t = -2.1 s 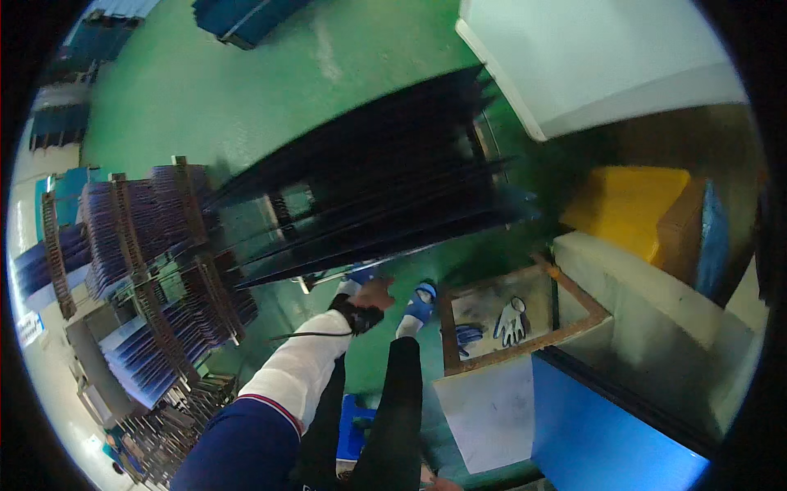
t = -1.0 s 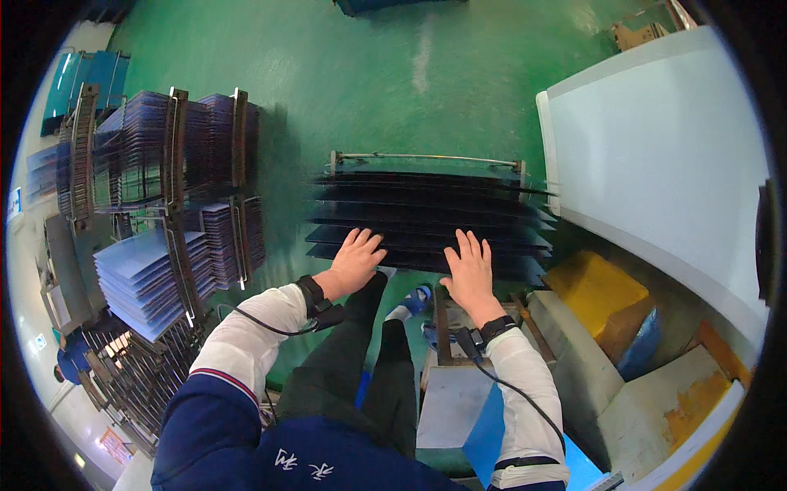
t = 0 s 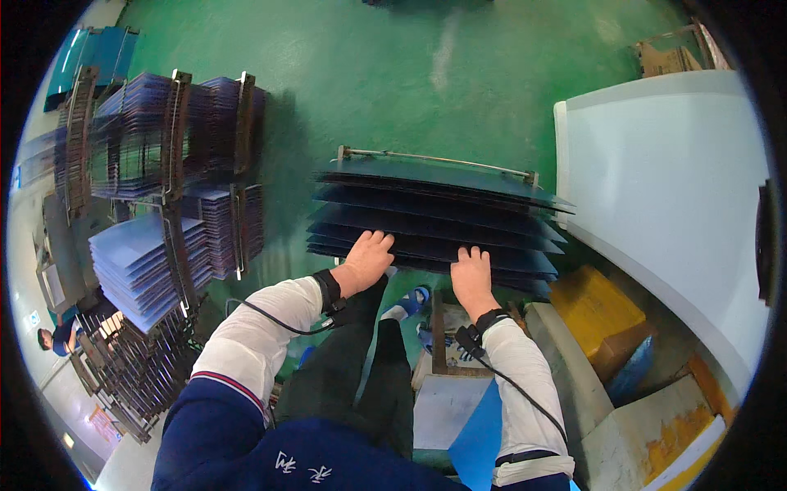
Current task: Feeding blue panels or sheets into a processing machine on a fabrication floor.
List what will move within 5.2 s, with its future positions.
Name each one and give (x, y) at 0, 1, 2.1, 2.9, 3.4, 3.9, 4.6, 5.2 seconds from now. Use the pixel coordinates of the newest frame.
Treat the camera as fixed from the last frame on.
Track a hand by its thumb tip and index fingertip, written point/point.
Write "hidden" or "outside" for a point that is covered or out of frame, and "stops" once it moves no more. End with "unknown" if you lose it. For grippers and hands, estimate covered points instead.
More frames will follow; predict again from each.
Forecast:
bundle of blue panels: (428, 252) (418, 303) outside (507, 490) (514, 482) (521, 465) stops
left hand: (383, 265)/(386, 261) (317, 323)/(313, 316) outside outside (559, 479)/(592, 468) (561, 477)/(587, 462) outside/(549, 481) outside/(493, 485)
right hand: (458, 271)/(459, 268) (468, 364)/(473, 359) outside outside outside outside outside outside

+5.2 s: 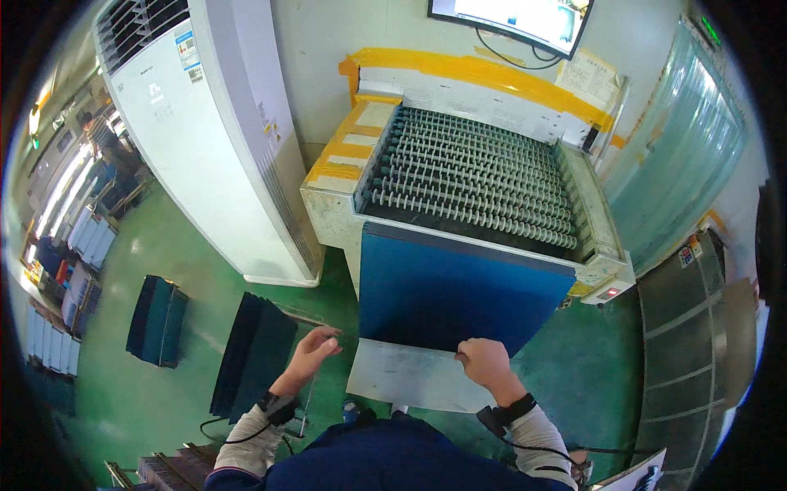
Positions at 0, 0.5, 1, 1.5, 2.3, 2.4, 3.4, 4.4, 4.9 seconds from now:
blue panel: (424, 349) (532, 290) (504, 213) (480, 173) (477, 161) (477, 161) (480, 149) stops
left hand: (332, 339)/(337, 336) (277, 379)/(277, 382) (292, 379)/(295, 381) (279, 418)/(283, 419) (281, 408)/(285, 408) (282, 409)/(286, 410) (286, 405)/(290, 408) (294, 400)/(296, 402) (334, 291)/(335, 288)
right hand: (460, 358)/(467, 357) (616, 374)/(616, 366) (557, 269)/(554, 271) (515, 212)/(513, 216) (465, 205)/(471, 189) (466, 204)/(472, 188) (470, 224)/(470, 213) (465, 272)/(463, 263) (567, 294)/(576, 286)

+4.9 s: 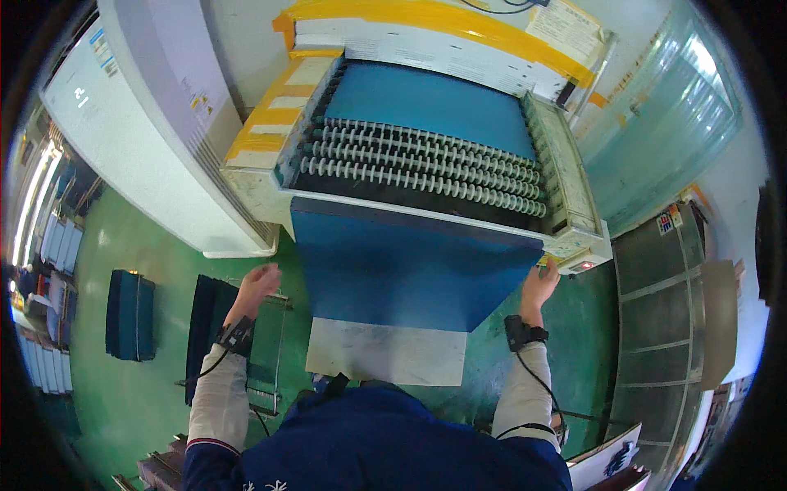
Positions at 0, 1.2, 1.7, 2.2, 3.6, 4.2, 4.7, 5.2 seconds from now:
blue panel: (406, 270) (408, 293) (393, 320) (357, 342) (452, 219) (425, 190) (424, 181) (428, 173)
left hand: (274, 273)/(277, 269) (281, 253)/(292, 260) (275, 287)/(286, 291) (281, 346)/(290, 337) (247, 364)/(250, 366) (245, 388)/(249, 393) (248, 374)/(252, 376) (247, 381)/(252, 382)
right hand: (536, 269)/(547, 260) (531, 297)/(544, 286) (424, 329)/(432, 306) (412, 356)/(415, 352) (522, 346)/(523, 326) (461, 274)/(462, 269) (453, 262)/(452, 260) (452, 251)/(452, 249)

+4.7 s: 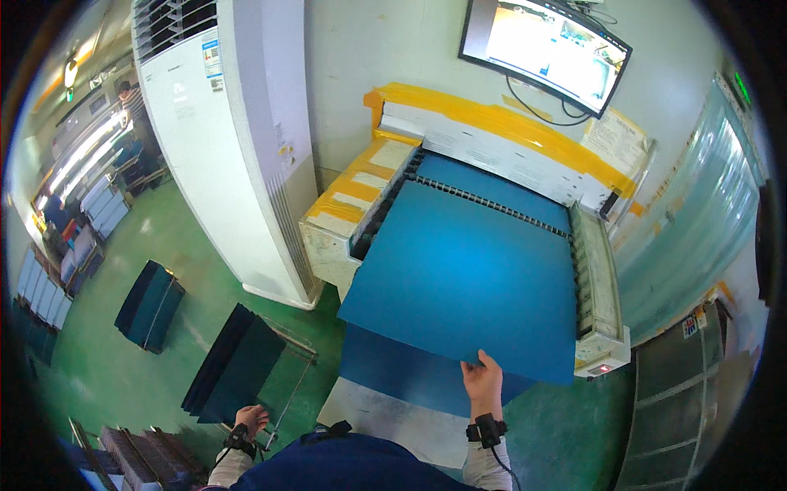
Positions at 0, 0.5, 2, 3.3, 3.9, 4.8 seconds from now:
blue panel: (470, 276) (474, 270) (473, 259) (473, 233) stops
left hand: (257, 406)/(261, 409) (252, 412)/(257, 415) (257, 414)/(259, 416) (252, 421)/(253, 425) (225, 394)/(218, 393) (226, 395)/(215, 379)
right hand: (481, 351)/(481, 349) (483, 341)/(483, 340) (487, 323)/(483, 324) (466, 323)/(456, 331) (288, 357)/(293, 363) (244, 366)/(226, 357)

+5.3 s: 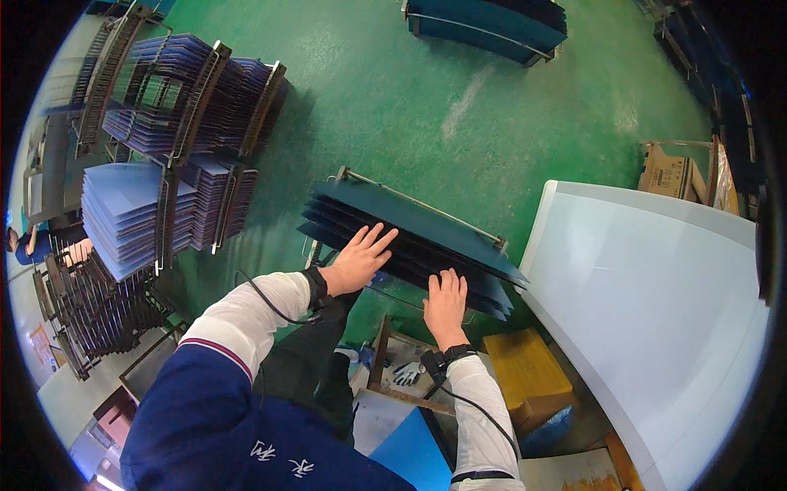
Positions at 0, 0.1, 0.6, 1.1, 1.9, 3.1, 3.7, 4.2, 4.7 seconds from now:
bundle of blue panels: (408, 255) (407, 256) (410, 251) (402, 267) (383, 465) (424, 476) outside stops
left hand: (374, 273)/(390, 253) (374, 276)/(392, 258) (374, 258)/(378, 256) (347, 285)/(347, 285) outside outside outside outside (521, 469)/(515, 479)
right hand: (429, 299)/(435, 275) (428, 294)/(433, 277) (434, 279)/(435, 279) (433, 327)/(435, 324) outside outside outside outside outside

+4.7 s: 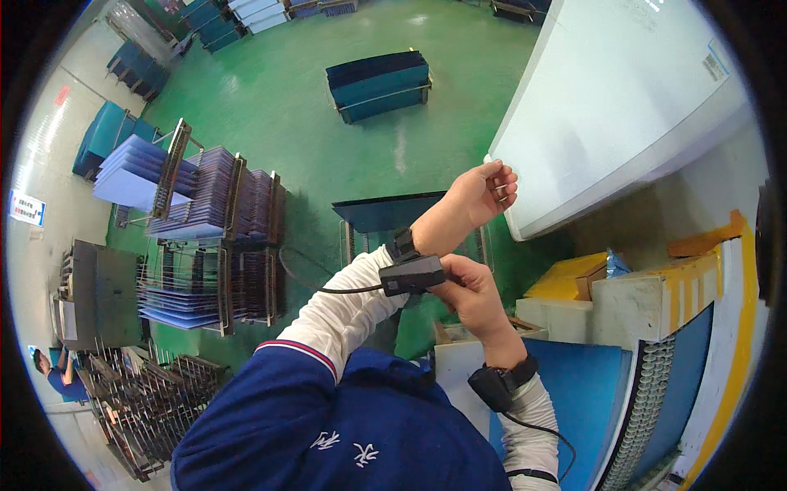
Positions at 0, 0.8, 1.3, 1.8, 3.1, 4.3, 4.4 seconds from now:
left hand: (498, 162)/(506, 171) (477, 169)/(480, 178) (470, 197)/(471, 205) (470, 214)/(467, 221) (470, 200)/(465, 207) (465, 196)/(458, 199) (466, 204)/(460, 206)
right hand: (431, 285)/(428, 277) (428, 261)/(425, 250) (433, 250)/(421, 254) (413, 268)/(411, 268) (429, 248)/(425, 236) (429, 233)/(419, 229) (434, 228)/(424, 225)

